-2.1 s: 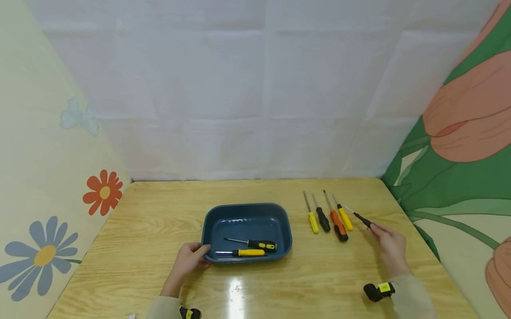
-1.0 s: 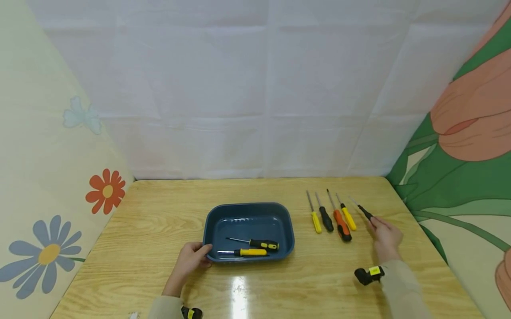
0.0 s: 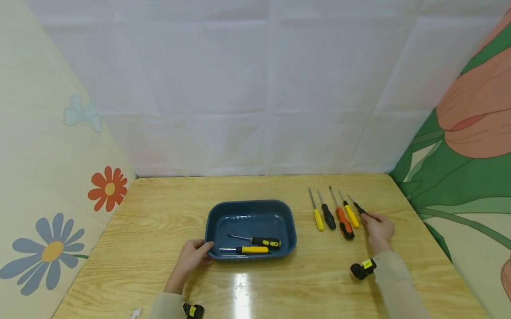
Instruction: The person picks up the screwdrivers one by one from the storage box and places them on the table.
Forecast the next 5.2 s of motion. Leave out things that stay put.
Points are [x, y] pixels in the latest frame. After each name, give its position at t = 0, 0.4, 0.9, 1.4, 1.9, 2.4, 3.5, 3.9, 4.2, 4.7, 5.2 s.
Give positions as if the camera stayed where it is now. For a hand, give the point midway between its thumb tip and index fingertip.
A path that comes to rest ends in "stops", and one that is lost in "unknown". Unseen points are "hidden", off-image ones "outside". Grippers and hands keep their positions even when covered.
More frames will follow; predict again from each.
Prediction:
right hand: [368, 216] [368, 216] [367, 218] [368, 217] [372, 219] [371, 217] [348, 218] [338, 222] [331, 223] [324, 222] [317, 223]

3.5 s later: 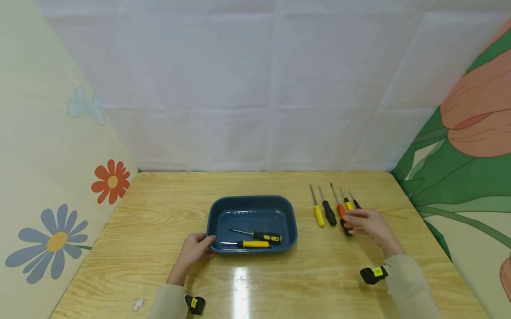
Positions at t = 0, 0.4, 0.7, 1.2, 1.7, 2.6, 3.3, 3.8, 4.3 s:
right hand: [349, 215] [339, 219] [332, 219] [324, 219] [317, 219] [301, 217] [283, 216] [274, 221] [271, 230]

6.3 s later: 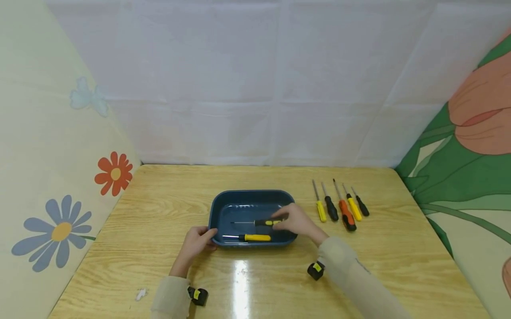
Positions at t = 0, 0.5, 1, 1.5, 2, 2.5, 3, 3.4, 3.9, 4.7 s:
black screwdriver with yellow markings: [260, 223] [267, 221] [283, 222] [293, 225] [298, 226] [307, 227] [323, 221] [332, 220] [341, 217] [355, 215]
right hand: [274, 225] [281, 223] [299, 223] [309, 225] [316, 227] [325, 229] [342, 224] [352, 224] [359, 223] [375, 224]

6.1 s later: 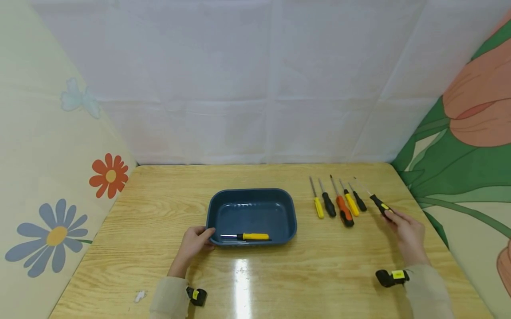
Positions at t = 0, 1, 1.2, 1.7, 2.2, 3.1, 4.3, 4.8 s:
right hand: [394, 211] [387, 207] [386, 206] [384, 206] [382, 207] [381, 207] [382, 208] [387, 205]

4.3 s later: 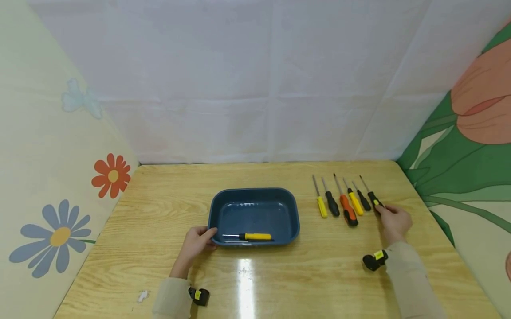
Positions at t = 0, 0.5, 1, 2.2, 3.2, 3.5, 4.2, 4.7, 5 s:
right hand: [387, 207] [392, 205] [385, 198] [355, 206] [335, 210] [330, 209] [313, 210] [303, 211] [295, 212]

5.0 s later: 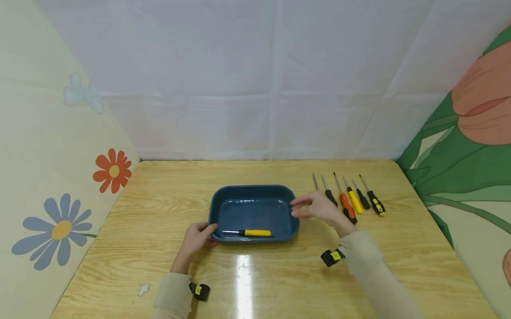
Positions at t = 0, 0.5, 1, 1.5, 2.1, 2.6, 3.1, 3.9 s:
right hand: [294, 209] [283, 213] [274, 217] [267, 223] [264, 231] [264, 233] [263, 234] [264, 238]

